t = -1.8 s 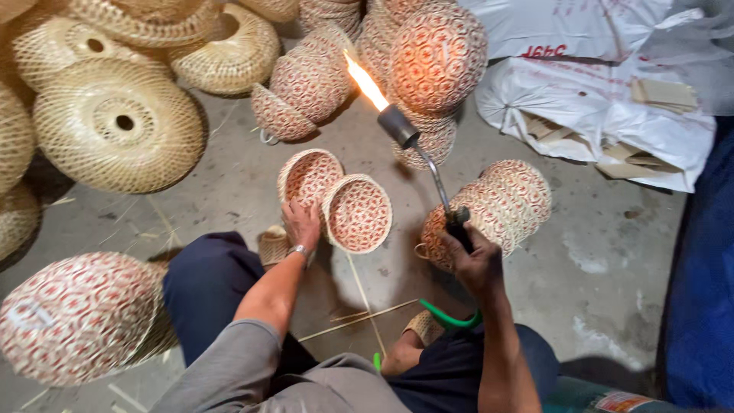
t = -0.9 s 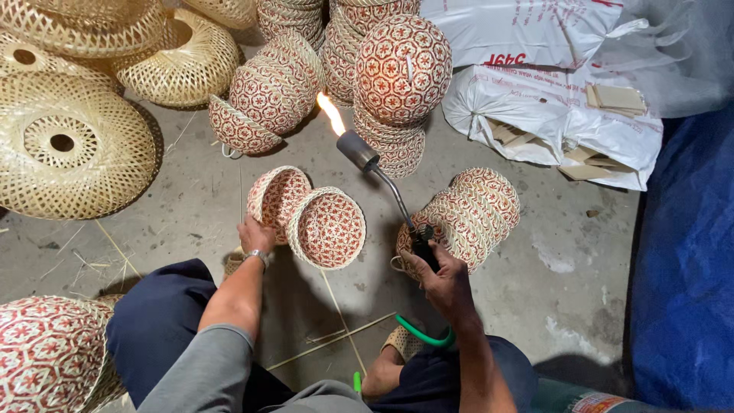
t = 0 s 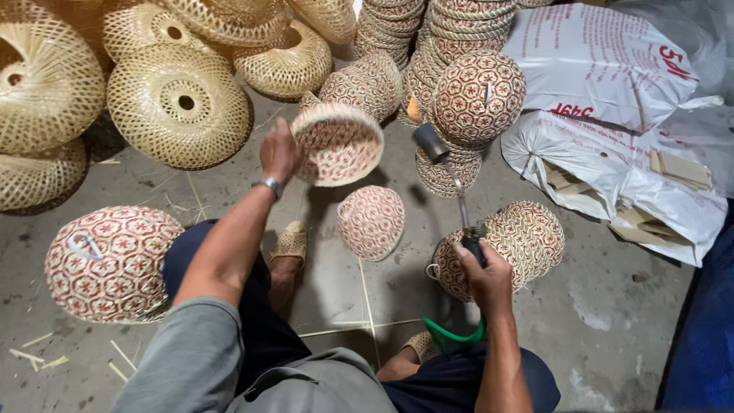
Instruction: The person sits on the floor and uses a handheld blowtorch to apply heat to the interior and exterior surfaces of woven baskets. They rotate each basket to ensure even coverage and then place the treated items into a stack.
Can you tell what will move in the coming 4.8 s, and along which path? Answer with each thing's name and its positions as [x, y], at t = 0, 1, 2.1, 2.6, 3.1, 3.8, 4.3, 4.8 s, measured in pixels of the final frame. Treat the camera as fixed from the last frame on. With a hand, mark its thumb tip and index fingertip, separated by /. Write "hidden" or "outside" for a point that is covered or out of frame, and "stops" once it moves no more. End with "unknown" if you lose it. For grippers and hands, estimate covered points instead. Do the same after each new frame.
handheld gas blowtorch: [459, 195] [413, 187] [432, 167] [419, 136] [400, 133] [378, 171] [397, 130] [460, 113]
red-patterned woven basket: [336, 145] [326, 92] [344, 84] [354, 93] [353, 90] [350, 74] [339, 73] [376, 120]
left hand: [295, 138]/[285, 131] [288, 121]/[274, 94] [303, 117]/[300, 98] [312, 122]/[301, 97] [314, 124]/[311, 101] [308, 113]/[291, 83] [310, 125]/[303, 101] [354, 180]/[362, 160]
right hand: [459, 250]/[460, 256] [414, 236]/[423, 232] [430, 217]/[442, 218] [415, 190]/[424, 192] [399, 185]/[411, 181] [387, 216]/[403, 214] [397, 196]/[406, 197] [415, 165]/[423, 178]

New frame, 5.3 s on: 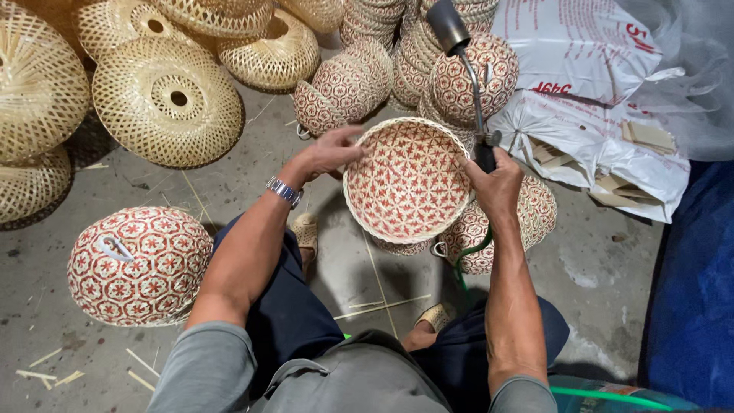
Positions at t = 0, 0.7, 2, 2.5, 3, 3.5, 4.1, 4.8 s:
handheld gas blowtorch: [476, 98] [419, 156] [408, 133] [413, 130] [408, 168] [398, 152] [437, 146] [449, 144]
red-patterned woven basket: [408, 180] [397, 138] [377, 111] [368, 93] [356, 80] [357, 76] [354, 76] [364, 100]
left hand: [369, 152]/[364, 127] [350, 141]/[353, 140] [343, 142]/[328, 125] [344, 133]/[322, 111] [336, 128]/[302, 98] [335, 132]/[302, 98] [332, 128]/[300, 96] [332, 123]/[310, 102]
right hand: [462, 160]/[474, 160] [430, 202]/[439, 203] [418, 181]/[426, 186] [420, 176]/[428, 182] [418, 210]/[430, 211] [410, 194]/[419, 194] [442, 198]/[451, 197] [450, 188]/[459, 199]

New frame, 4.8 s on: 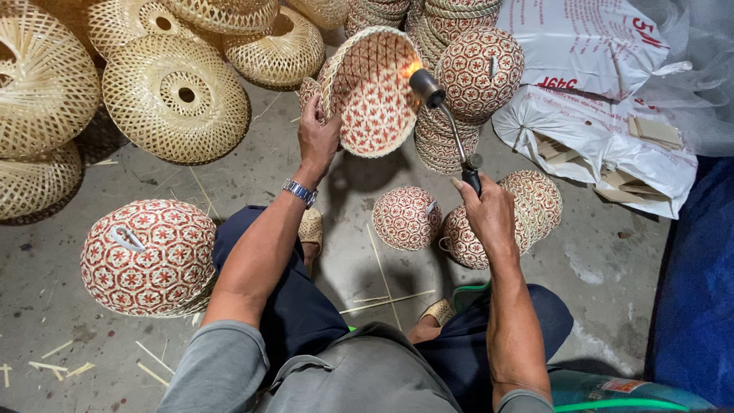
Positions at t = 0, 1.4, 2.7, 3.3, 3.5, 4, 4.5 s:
handheld gas blowtorch: [456, 135] [488, 163] [449, 165] [427, 173] [421, 177] [441, 168] [442, 161]
red-patterned woven basket: [370, 92] [381, 221] [319, 95] [310, 79] [310, 81] [319, 96] [324, 108]
left hand: [338, 116]/[317, 94] [352, 209]/[348, 205] [254, 77]/[274, 72] [241, 76]/[269, 68] [241, 76]/[265, 65] [257, 77]/[262, 93] [282, 85]/[284, 102]
right hand: [458, 181]/[467, 192] [484, 210]/[486, 227] [465, 215]/[470, 231] [443, 221]/[447, 234] [440, 224]/[447, 241] [458, 217]/[462, 233] [459, 208]/[462, 225]

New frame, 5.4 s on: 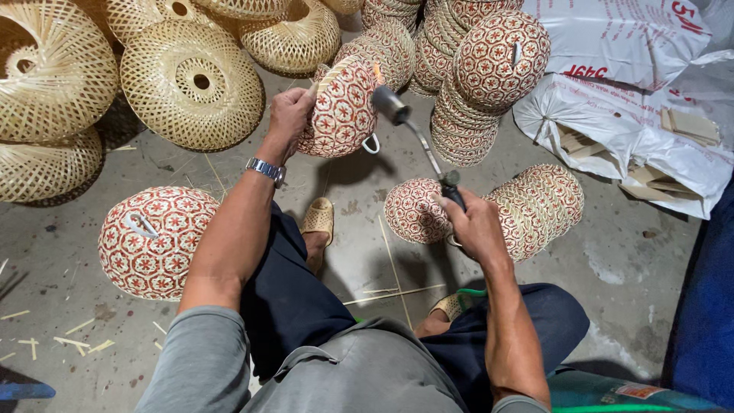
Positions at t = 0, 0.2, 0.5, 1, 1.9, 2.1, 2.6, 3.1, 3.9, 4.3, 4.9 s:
handheld gas blowtorch: [428, 150] [413, 160] [402, 165] [402, 165] [424, 149] [434, 144] [463, 144] [461, 135] [424, 139] [401, 162] [456, 123]
red-patterned woven basket: [341, 107] [337, 103] [339, 89] [305, 70] [301, 45] [306, 43] [319, 61] [337, 112] [315, 88] [315, 68] [340, 94]
left hand: [315, 88]/[320, 102] [314, 91]/[322, 96] [301, 84]/[313, 86] [257, 79]/[272, 67] [243, 67]/[257, 45] [243, 63]/[257, 42] [245, 60]/[264, 37] [284, 77]/[294, 83] [271, 79]/[281, 72] [262, 72]/[274, 58] [294, 73]/[308, 75]
right hand: [441, 197]/[445, 195] [432, 206]/[434, 197] [422, 211]/[423, 202] [423, 213]/[423, 210] [441, 201]/[441, 210] [455, 198]/[457, 215] [484, 195]/[482, 213] [488, 186]/[496, 208] [448, 185]/[455, 187] [437, 209]/[447, 222] [477, 167]/[485, 186]

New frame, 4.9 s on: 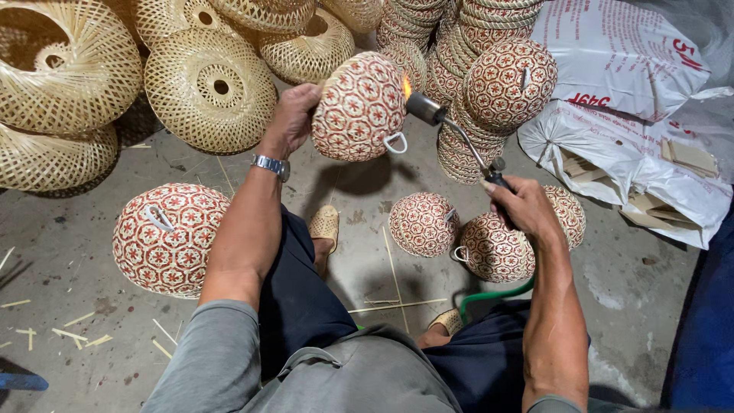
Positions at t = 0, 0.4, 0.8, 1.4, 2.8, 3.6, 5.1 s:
handheld gas blowtorch: [468, 141] [418, 154] [455, 158] [440, 153] [445, 155] [447, 134] [458, 125]
red-patterned woven basket: [358, 106] [351, 106] [284, 68] [126, 195] [162, 224] [167, 207] [68, 127]
stack of red-patterned woven baskets: [169, 240] [169, 240] [169, 240] [169, 240] [169, 240] [189, 232] [127, 169]
left hand: [316, 83]/[329, 85] [323, 87]/[334, 85] [229, 72]/[229, 63] [73, 263]/[73, 238] [140, 246]/[76, 251] [223, 245]/[189, 264] [61, 113]/outside
right hand: [486, 185]/[493, 204] [446, 196]/[454, 203] [474, 208]/[480, 220] [461, 200]/[468, 217] [463, 202]/[469, 216] [464, 186]/[469, 201] [467, 179]/[472, 196]

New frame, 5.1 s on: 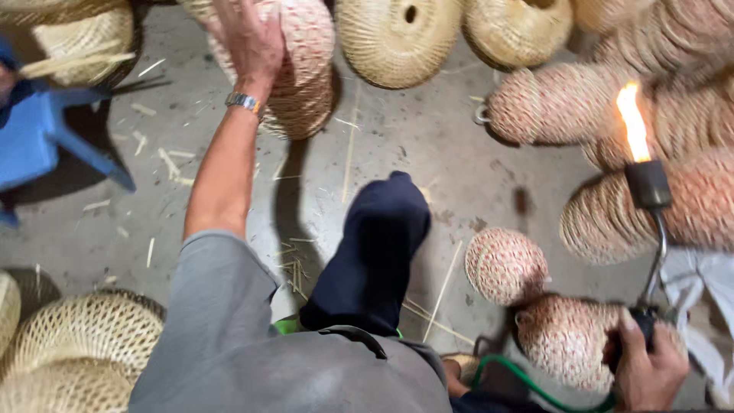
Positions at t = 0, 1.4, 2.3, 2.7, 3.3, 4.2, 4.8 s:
handheld gas blowtorch: [661, 252] outside outside [698, 260] outside [593, 316] [650, 322]
red-patterned woven basket: [273, 29] hidden [280, 79] stops
red-patterned woven basket: [506, 266] [506, 279] [606, 266] [586, 216] [568, 164] [549, 128] [548, 124]
red-patterned woven basket: hidden hidden hidden hidden [695, 309] [489, 299] [489, 299]
stack of red-patterned woven baskets: [292, 86] [284, 106] stops
left hand: [275, 11]/outside [522, 294]/[526, 289] [592, 192]/[577, 200] [547, 162]/[548, 174] [535, 145]/[550, 145] [517, 99]/[531, 99] [517, 94]/[536, 94]
right hand: [626, 316]/[615, 334] outside [645, 359]/[647, 341] [568, 289]/[584, 297] [656, 343]/[663, 351] [584, 389]/[579, 378] [631, 391]/[628, 379]

